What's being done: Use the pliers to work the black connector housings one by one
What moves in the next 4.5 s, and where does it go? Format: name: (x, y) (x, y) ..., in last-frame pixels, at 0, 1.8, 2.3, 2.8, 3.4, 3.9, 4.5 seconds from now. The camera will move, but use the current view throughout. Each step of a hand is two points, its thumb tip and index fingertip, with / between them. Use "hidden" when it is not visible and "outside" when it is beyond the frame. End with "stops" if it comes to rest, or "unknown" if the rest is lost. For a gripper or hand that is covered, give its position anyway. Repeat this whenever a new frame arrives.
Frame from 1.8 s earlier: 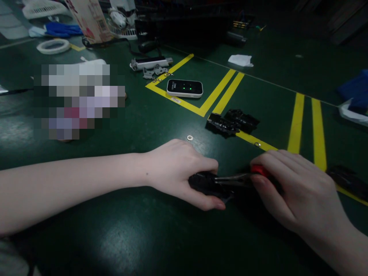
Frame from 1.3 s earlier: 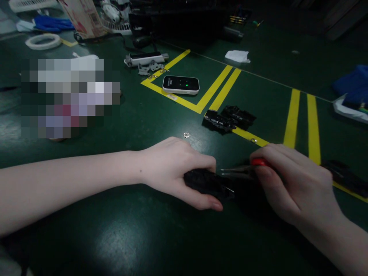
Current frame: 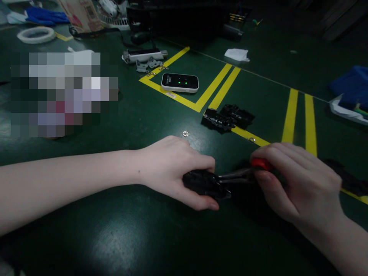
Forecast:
red-handled needle-nose pliers: (256, 170) hidden (326, 166) (291, 157) hidden (289, 215) (276, 175)
black connector housing: (206, 184) (208, 184) (208, 174) (212, 178) (220, 176) (209, 174) (202, 172)
left hand: (215, 208)/(200, 179) (212, 204)/(212, 174) (204, 180)/(230, 153) (205, 166)/(238, 162) unknown

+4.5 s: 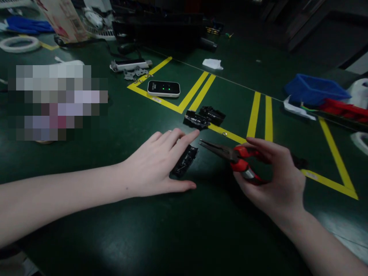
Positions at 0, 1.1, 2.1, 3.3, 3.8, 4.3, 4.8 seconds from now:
red-handled needle-nose pliers: (237, 157) (233, 169) (229, 171) (225, 170) (228, 171) stops
left hand: (198, 185)/(199, 132) (186, 170)/(190, 160) (185, 174)/(190, 161) (189, 175)/(191, 156) (192, 182)/(192, 159) (195, 183)/(191, 158) (196, 181)/(193, 159)
right hand: (235, 166)/(246, 139) (231, 179)/(236, 156) (227, 181)/(232, 158) (223, 187)/(226, 160) (225, 181)/(228, 161) (226, 178)/(227, 161) (243, 169)/(231, 157)

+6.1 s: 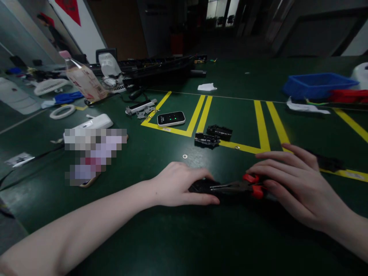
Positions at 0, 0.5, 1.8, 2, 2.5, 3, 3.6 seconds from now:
left hand: (220, 203)/(211, 185) (218, 205)/(210, 183) (218, 205)/(211, 183) (218, 207)/(211, 183) (220, 210)/(213, 187) stops

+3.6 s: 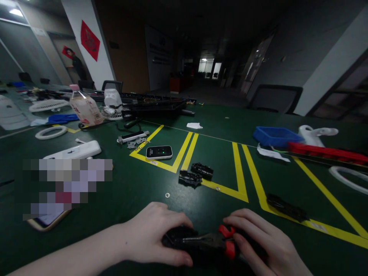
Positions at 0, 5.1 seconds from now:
red-handled needle-nose pliers: (225, 241) (226, 231)
left hand: (195, 268)/(193, 234) (113, 218)/(138, 191)
right hand: (239, 235)/(224, 225) (227, 247)/(225, 219)

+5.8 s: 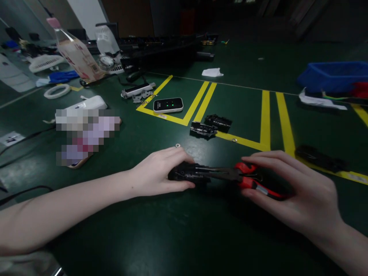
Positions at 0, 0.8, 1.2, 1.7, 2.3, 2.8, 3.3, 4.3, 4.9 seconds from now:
red-handled needle-nose pliers: (242, 175) (236, 183) (237, 184) (238, 183) (234, 185) (239, 179) (236, 182) stops
black connector housing: (189, 173) (186, 181) (187, 182) (187, 182) (186, 181) (186, 179) stops
left hand: (194, 185)/(194, 168) (194, 197)/(195, 176) (196, 204)/(195, 173) (196, 198)/(194, 175) (196, 198)/(195, 173) (195, 196)/(194, 173) (194, 196)/(194, 172) (195, 193)/(194, 173) (195, 192)/(194, 173)
right hand: (240, 188)/(243, 161) (239, 195)/(238, 168) (237, 197)/(237, 170) (238, 196)/(238, 170) (236, 197)/(234, 173) (239, 188)/(236, 167) (237, 193)/(236, 169) stops

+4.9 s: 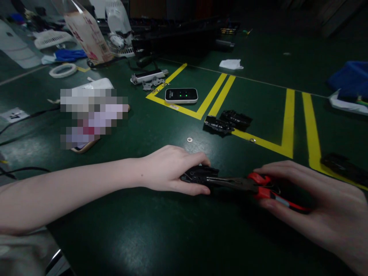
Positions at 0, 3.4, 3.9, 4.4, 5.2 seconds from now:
red-handled needle-nose pliers: (258, 186) hidden (253, 189) (255, 190) (247, 190)
black connector housing: (199, 176) (192, 180) (194, 184) (194, 182) (190, 182)
left hand: (210, 193)/(207, 171) (194, 209)/(199, 179) (193, 211)/(199, 178) (193, 210)/(214, 166) (193, 210)/(209, 169)

